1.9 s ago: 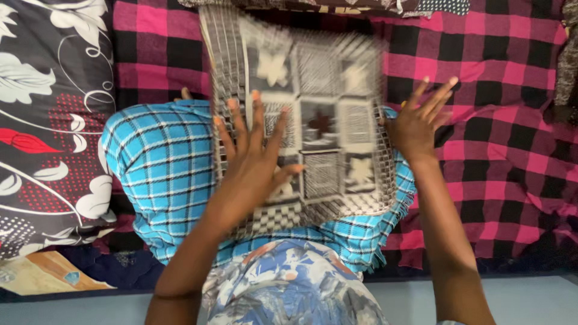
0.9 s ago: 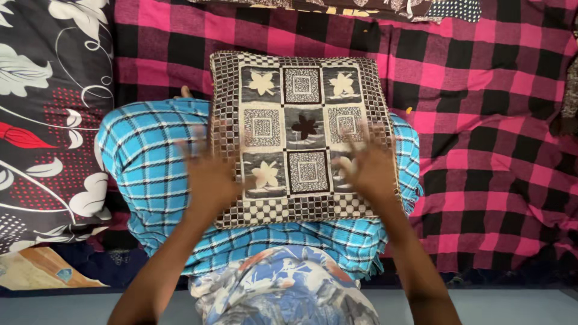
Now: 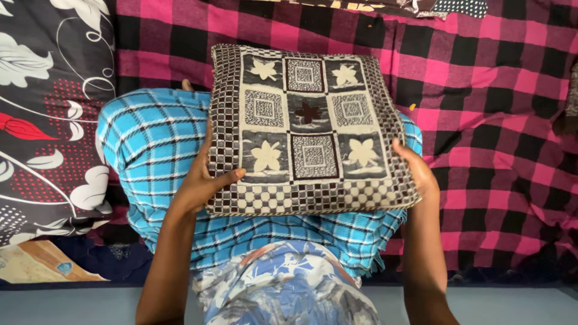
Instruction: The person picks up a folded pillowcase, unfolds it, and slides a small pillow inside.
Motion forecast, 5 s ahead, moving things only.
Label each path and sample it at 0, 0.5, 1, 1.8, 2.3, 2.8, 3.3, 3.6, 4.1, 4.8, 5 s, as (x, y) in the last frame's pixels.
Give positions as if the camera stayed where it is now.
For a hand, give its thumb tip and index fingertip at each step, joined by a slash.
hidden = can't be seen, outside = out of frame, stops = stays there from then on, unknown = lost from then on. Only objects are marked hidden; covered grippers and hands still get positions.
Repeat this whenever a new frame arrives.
checkered leaf-pattern cushion: (309, 125) (318, 106) (270, 104) (211, 77) (188, 102) (192, 102) (188, 92) (178, 89) (176, 88) outside outside
yellow and brown floral pillow: (379, 6) (379, 6) (379, 6) outside outside (398, 8) (439, 49) (463, 84) (456, 68) (459, 50) (459, 50)
left hand: (245, 176)/(207, 120) (235, 178)/(214, 128) (199, 139)/(187, 116) (140, 125)/(134, 107) (120, 161)/(106, 142) (125, 161)/(108, 139) (119, 152)/(112, 134) (111, 142)/(93, 115) (109, 142)/(91, 116) (128, 10)/outside (176, 29)/(162, 32)
right hand: (389, 149)/(378, 145) (384, 165)/(381, 147) (345, 136)/(340, 119) outside outside unknown

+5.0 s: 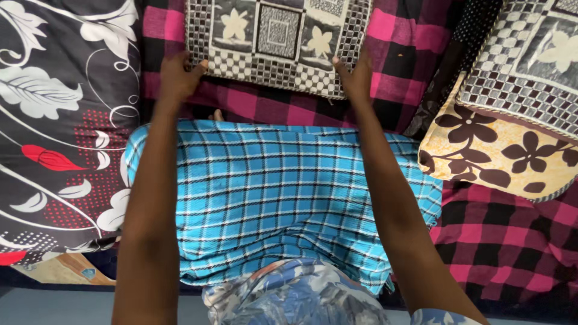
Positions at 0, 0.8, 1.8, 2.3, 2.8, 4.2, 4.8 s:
checkered leaf-pattern cushion: (280, 27) (248, 167) stops
patterned pillowcase with brown back: (533, 63) (533, 63) outside (379, 89) (409, 103) (376, 99) (378, 98)
red and yellow small pillow: hidden hidden hidden hidden (316, 121) (330, 130) (325, 127)
left hand: (200, 60)/(185, 61) (216, 93)/(178, 58) (271, 121)/(270, 104) (250, 105)/(240, 82) (265, 82)/(277, 70) (319, 193)/(302, 138) (320, 189)/(307, 145)
right hand: (337, 59)/(360, 39) (316, 74)/(348, 40) outside (573, 130)/outside (417, 103)/(435, 78) (335, 198)/(342, 181) (333, 206)/(353, 150)

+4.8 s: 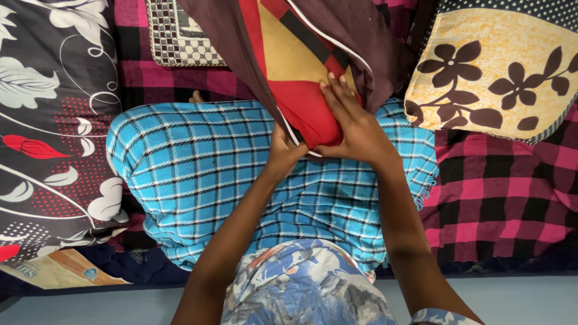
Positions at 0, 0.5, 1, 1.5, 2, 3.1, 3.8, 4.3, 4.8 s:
patterned pillowcase with brown back: (348, 36) (345, 29) (341, 39) (307, 40) (313, 49) (301, 95) (294, 117) (278, 86) (275, 50)
red and yellow small pillow: (298, 72) (319, 51) (304, 58) (309, 101) (298, 132) (313, 180) (320, 181) (313, 170) (336, 123)
left hand: (306, 144)/(287, 102) (292, 136)/(293, 113) (287, 118)/(293, 120) (253, 88)/(186, 66) (203, 108)/(209, 95) (209, 52)/(206, 51) (232, 80)/(221, 79) (176, 32)/(177, 37) (149, 33)/(148, 32)
right hand: (317, 151)/(325, 83) (350, 96)/(347, 56) (352, 108)/(343, 76) (382, 155)/(372, 126) (361, 195)/(341, 147) (288, 206)/(270, 199) (331, 214)/(320, 189) (348, 136)/(391, 126) (379, 72)/(431, 29)

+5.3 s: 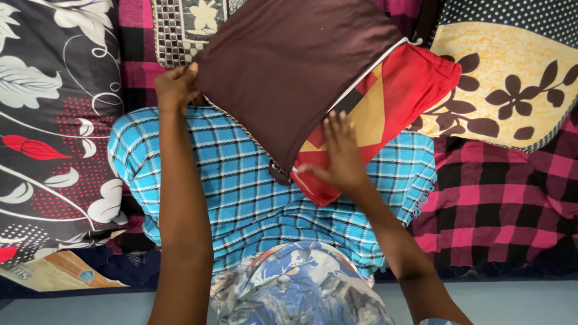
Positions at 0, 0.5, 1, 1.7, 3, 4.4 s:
patterned pillowcase with brown back: (294, 63) (281, 65) (282, 65) (280, 66) (271, 84) (239, 71)
red and yellow small pillow: (366, 113) (362, 113) (356, 120) (348, 116) (343, 136) (421, 110)
left hand: (193, 65)/(193, 68) (170, 53)/(176, 54) (170, 53)/(179, 56) (169, 57)/(175, 59) (201, 40)/(190, 24) (184, 25)/(137, 21)
right hand: (305, 164)/(329, 119) (326, 149)/(321, 134) (316, 168)/(315, 150) (310, 192)/(321, 153) (407, 199)/(381, 173) (514, 123)/(535, 126)

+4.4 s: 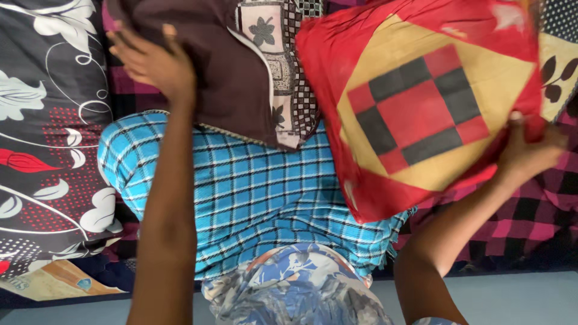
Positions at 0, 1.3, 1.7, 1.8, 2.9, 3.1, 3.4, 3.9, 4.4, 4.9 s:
patterned pillowcase with brown back: (230, 72) (271, 86) (317, 93) (311, 90) (318, 113) (318, 107) (321, 107) (306, 107) (297, 114) (316, 115)
red and yellow small pillow: (417, 110) (441, 147) stops
left hand: (171, 26)/(121, 23) (218, 138)/(209, 92) (238, 121)/(228, 107) (238, 119)/(234, 106) (234, 98)/(265, 87) (230, 92)/(264, 82) (261, 98)/(275, 108) (232, 80)/(221, 77) (278, 141)/(263, 125) (257, 119)/(244, 102)
right hand: (513, 121)/(534, 124) outside (422, 76)/(435, 66) (398, 88)/(410, 63) (326, 98)/(325, 73) (314, 122)/(302, 109) (312, 112)/(315, 105) (296, 158)/(302, 154) (318, 88)/(324, 67) (380, 49)/(365, 58)

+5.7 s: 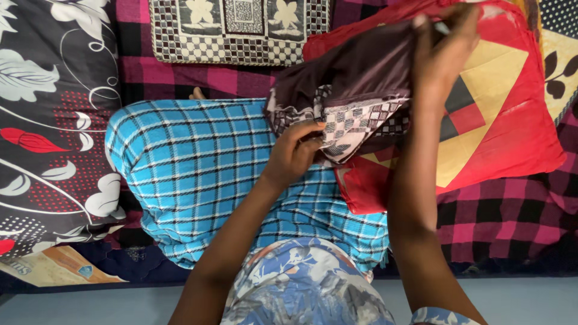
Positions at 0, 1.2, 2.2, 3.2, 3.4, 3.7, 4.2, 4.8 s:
patterned pillowcase with brown back: (348, 95) (347, 114) (326, 91) (313, 78) (312, 80) (316, 81) (309, 78) (310, 82)
left hand: (320, 142)/(314, 145) (259, 101)/(260, 97) (232, 91)/(230, 88) (345, 99)/(335, 88) (343, 109)/(334, 103) (342, 112)/(337, 109) (337, 113)/(333, 109) (305, 108)/(309, 106)
right hand: (419, 18)/(451, 9) (422, 153)/(414, 132) (393, 134)/(397, 111) (404, 79)/(406, 56) (481, 73)/(510, 58) (384, 103)/(415, 64) (358, 127)/(385, 84) (402, 91)/(398, 69)

